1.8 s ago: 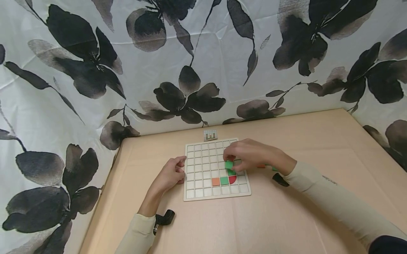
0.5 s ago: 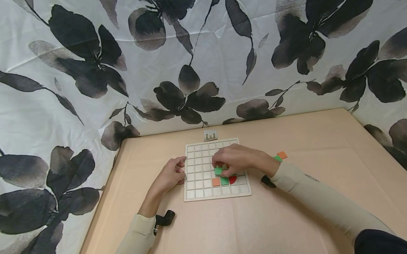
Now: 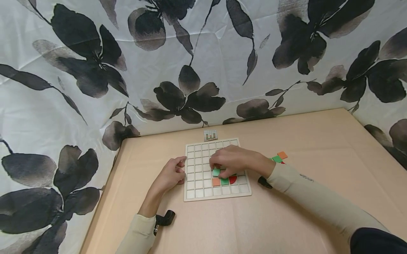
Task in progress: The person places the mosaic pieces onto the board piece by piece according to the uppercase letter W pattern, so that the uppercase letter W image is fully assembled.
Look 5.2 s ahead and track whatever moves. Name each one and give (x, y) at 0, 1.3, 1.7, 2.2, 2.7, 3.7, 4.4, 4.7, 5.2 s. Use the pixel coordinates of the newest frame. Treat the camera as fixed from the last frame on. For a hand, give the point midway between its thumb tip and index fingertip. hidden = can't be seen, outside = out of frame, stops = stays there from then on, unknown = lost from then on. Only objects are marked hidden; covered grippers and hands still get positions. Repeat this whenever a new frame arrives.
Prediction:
green square tile: (216, 173) (212, 183) stops
orange square tile: (260, 172) (260, 172) (260, 172) hidden hidden (257, 184) (256, 183) (256, 182) (253, 179)
left hand: (183, 167) (180, 171) (181, 171) (181, 172) (181, 172) (177, 174) stops
right hand: (217, 173) (221, 176) (230, 174) (242, 173) (253, 175) (260, 184) (259, 184) (259, 183) (256, 180)

